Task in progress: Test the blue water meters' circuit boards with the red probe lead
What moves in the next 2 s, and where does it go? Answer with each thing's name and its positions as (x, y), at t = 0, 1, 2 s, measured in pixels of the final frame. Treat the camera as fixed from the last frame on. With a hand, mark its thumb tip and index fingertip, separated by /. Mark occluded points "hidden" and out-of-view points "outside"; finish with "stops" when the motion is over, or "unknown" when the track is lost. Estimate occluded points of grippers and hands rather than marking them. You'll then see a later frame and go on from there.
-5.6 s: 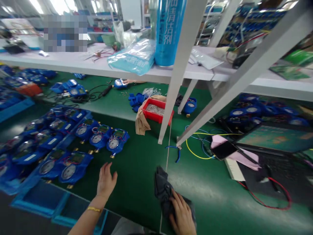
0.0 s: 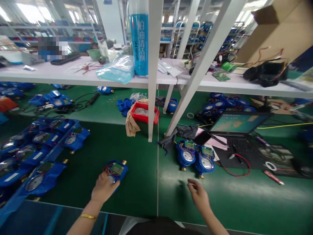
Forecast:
blue-handled pliers: (163, 148) (176, 185) hidden
right hand: (188, 180)/(187, 180) (186, 190)/(186, 189) unknown

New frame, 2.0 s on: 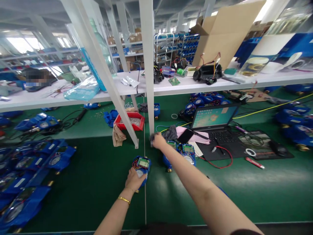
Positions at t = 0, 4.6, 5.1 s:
blue water meter: (141, 170) (137, 160) (137, 160)
blue tray of water meters: (22, 166) (22, 166) (40, 198)
left hand: (143, 173)/(139, 170) (89, 189)/(87, 184) (7, 231)/(3, 234)

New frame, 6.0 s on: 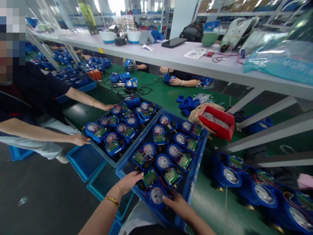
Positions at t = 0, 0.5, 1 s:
blue water meter: (154, 189) (235, 230) hidden
right hand: (163, 196)/(160, 191) (163, 193)/(165, 194) outside/(224, 232)

